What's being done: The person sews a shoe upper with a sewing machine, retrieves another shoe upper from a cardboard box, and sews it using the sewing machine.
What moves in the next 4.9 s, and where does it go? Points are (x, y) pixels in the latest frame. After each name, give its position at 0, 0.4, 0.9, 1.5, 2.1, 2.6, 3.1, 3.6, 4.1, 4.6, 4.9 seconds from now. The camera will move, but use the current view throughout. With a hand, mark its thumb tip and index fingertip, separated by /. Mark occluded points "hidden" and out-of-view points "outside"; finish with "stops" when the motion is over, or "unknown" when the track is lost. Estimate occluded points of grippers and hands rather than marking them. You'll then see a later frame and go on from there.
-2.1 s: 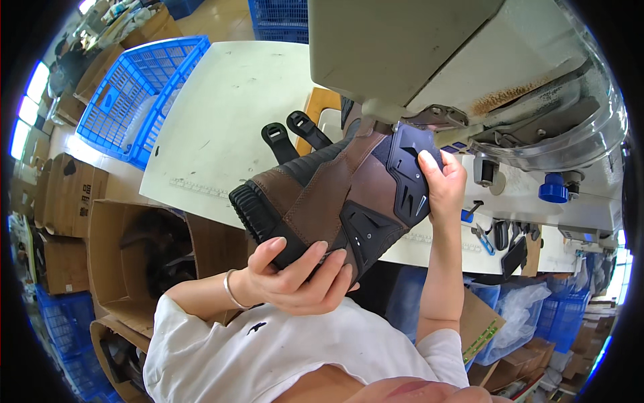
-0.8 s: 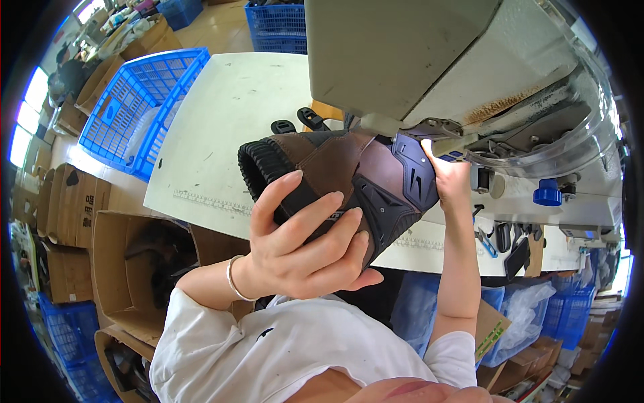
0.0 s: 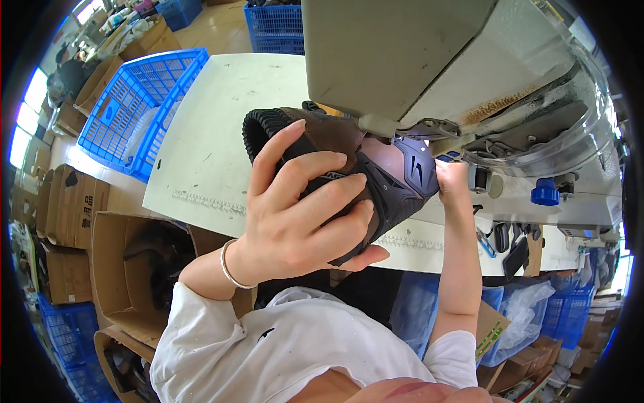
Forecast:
brown and black boot upper: (347, 173) (339, 160) (343, 149) (346, 153) (348, 146) (346, 147) (348, 144) (343, 141) (345, 136) (266, 166) (294, 170)
left hand: (379, 249)/(355, 210) (311, 178)/(308, 153) (303, 113)/(294, 99) (307, 115)/(292, 95) (305, 102)/(295, 82) (305, 103)/(295, 86) (313, 100)/(301, 83) (293, 71)/(288, 65) (298, 59)/(284, 44) (194, 195)/(175, 179) (218, 209)/(188, 191)
right hand: (424, 150)/(428, 139) (426, 156)/(424, 148) (413, 183)/(405, 172) (420, 173)/(405, 170) (420, 167)/(406, 165) (421, 162)/(408, 159) (589, 249)/(589, 242) (608, 232)/(608, 226) (390, 176)/(379, 175) (332, 189)/(326, 177) (356, 204)/(349, 189)

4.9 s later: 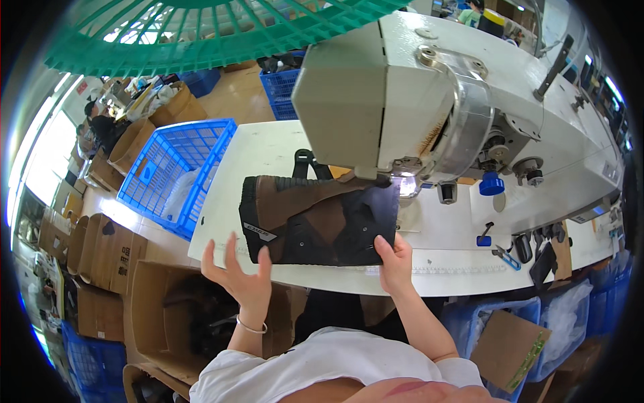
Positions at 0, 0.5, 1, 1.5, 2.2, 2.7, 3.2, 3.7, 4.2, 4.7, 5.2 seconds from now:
brown and black boot upper: (320, 220) (324, 227) (328, 232) (328, 225) (329, 189) (334, 178) (338, 173) (271, 280) (331, 240) (335, 214) (331, 202)
left hand: (258, 253)/(234, 238) (307, 266)/(313, 244) (320, 268)/(330, 259) (321, 262)/(332, 254) (310, 209)/(325, 200) (319, 188)/(330, 171) (324, 184)/(334, 172) (258, 260)/(250, 222) (383, 167)/(379, 172) (276, 247)/(303, 222) (292, 214)/(307, 202)
right hand: (374, 241)/(367, 230) (382, 237)/(375, 233) (393, 236)/(385, 230) (388, 257)/(384, 247) (385, 230)/(384, 225) (392, 225)/(393, 212) (391, 230)/(392, 213) (321, 271)/(323, 253) (386, 231)/(381, 228) (389, 221)/(382, 215) (382, 222)/(376, 218)

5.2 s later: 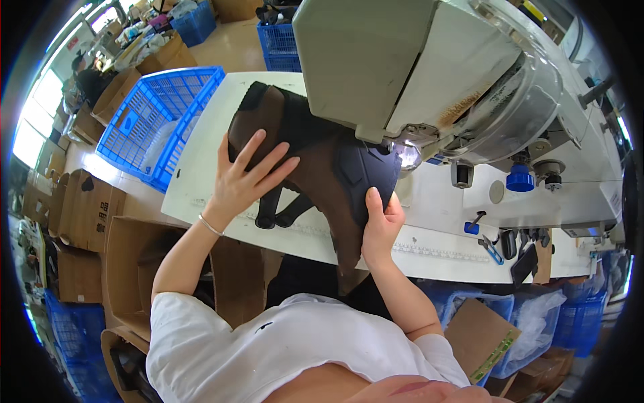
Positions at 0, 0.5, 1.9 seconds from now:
brown and black boot upper: (320, 161) (319, 158) (331, 149)
left hand: (276, 170)/(294, 158) (271, 171)/(297, 153) (266, 130)/(302, 107)
right hand: (374, 190)/(368, 184) (363, 230)/(361, 233) (398, 283)/(390, 284)

